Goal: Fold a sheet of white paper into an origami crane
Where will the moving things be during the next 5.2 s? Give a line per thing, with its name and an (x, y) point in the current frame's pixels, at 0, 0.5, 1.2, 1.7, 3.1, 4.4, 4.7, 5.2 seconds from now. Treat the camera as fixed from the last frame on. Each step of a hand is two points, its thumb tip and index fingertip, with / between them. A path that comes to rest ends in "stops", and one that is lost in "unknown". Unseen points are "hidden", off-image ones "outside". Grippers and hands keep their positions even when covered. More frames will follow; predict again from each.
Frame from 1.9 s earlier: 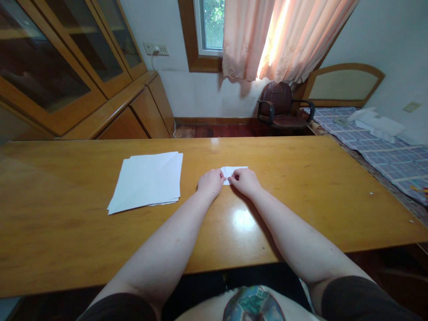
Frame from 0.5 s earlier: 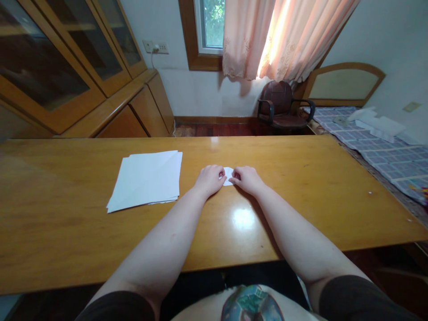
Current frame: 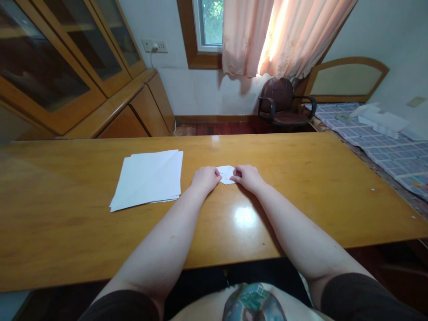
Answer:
left hand: (220, 177)/(219, 178) (206, 168)/(205, 169) (228, 172)/(226, 172) (225, 178)/(228, 173) (227, 176)/(227, 177) (231, 184)/(230, 178) (232, 188)/(232, 176) (233, 189)/(231, 175)
right hand: (231, 178)/(235, 177) (232, 178)/(236, 177) (239, 172)/(232, 171) (233, 178)/(232, 173) (235, 174)/(238, 175) (238, 171)/(240, 174) (237, 173)/(240, 174) (246, 170)/(247, 170)

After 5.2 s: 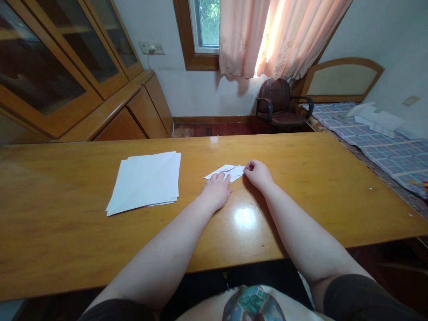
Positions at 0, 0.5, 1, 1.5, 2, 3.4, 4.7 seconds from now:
left hand: (231, 191)/(230, 176) (231, 190)/(230, 176) (232, 186)/(231, 182) (226, 187)/(224, 184) (219, 178)/(215, 181) (225, 179)/(222, 176) (228, 181)/(229, 179)
right hand: (245, 171)/(245, 171) (241, 174)/(243, 173) (241, 174)/(244, 174) (241, 174)/(244, 174) (241, 174)/(245, 174) (234, 176)/(236, 168) (236, 178)/(237, 178)

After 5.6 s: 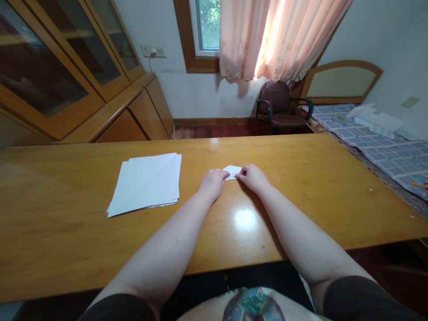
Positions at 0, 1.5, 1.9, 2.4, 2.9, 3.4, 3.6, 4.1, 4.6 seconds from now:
left hand: (225, 178)/(229, 178) (233, 192)/(232, 177) (233, 192)/(232, 177) (230, 183)/(231, 182) (220, 181)/(224, 182) (222, 179)/(223, 179) (221, 179)/(222, 181) (221, 181)/(223, 182) (226, 184)/(226, 184)

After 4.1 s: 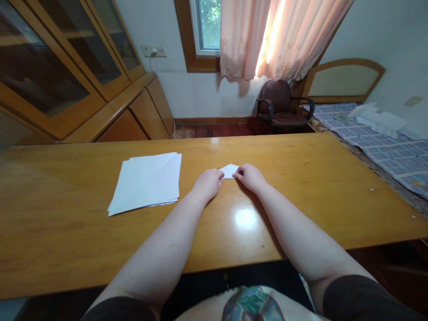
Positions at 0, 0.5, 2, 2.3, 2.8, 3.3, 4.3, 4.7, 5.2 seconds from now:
left hand: (221, 180)/(223, 181) (226, 183)/(226, 183) (230, 190)/(229, 180) (229, 188)/(226, 183) (226, 188)/(226, 178) (230, 189)/(231, 178) stops

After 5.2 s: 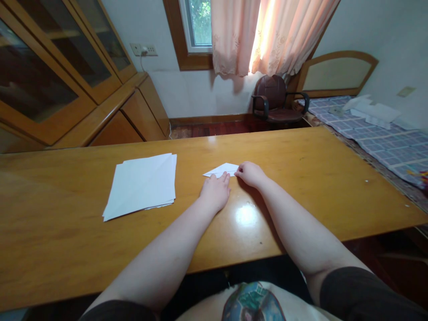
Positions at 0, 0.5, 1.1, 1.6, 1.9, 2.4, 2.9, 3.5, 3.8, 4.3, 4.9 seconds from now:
left hand: (230, 188)/(230, 175) (231, 188)/(229, 175) (230, 189)/(229, 175) (231, 189)/(230, 175) (230, 190)/(225, 179) (223, 181)/(218, 183) (231, 186)/(231, 173) (234, 190)/(227, 178) (229, 191)/(230, 177) (225, 181)/(224, 181) (224, 178)/(224, 179)
right hand: (235, 173)/(238, 175) (236, 171)/(241, 172) (239, 174)/(241, 172) (232, 174)/(235, 173) (231, 175)/(234, 174) (231, 175)/(234, 173) (233, 172)/(231, 172) (238, 170)/(227, 168) (237, 171)/(229, 168) (228, 177)/(231, 177) (232, 175)/(235, 176)

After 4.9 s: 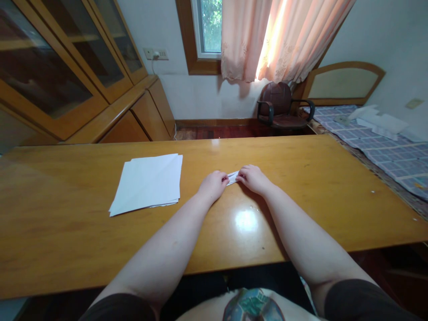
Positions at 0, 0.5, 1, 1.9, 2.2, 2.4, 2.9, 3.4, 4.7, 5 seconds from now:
left hand: (229, 180)/(228, 182) (229, 182)/(226, 185) (227, 183)/(225, 186) (227, 187)/(227, 189) (221, 189)/(221, 191) (216, 188)/(217, 190) (219, 185)/(224, 184) (228, 190)/(234, 188) stops
right hand: (237, 178)/(239, 179) (237, 179)/(240, 180) (236, 179)/(240, 180) (236, 179)/(241, 180) (236, 179)/(241, 180) (235, 179)/(240, 180) (235, 179)/(241, 180) (234, 178)/(240, 179) (240, 182)/(239, 178) (245, 181)/(244, 176)

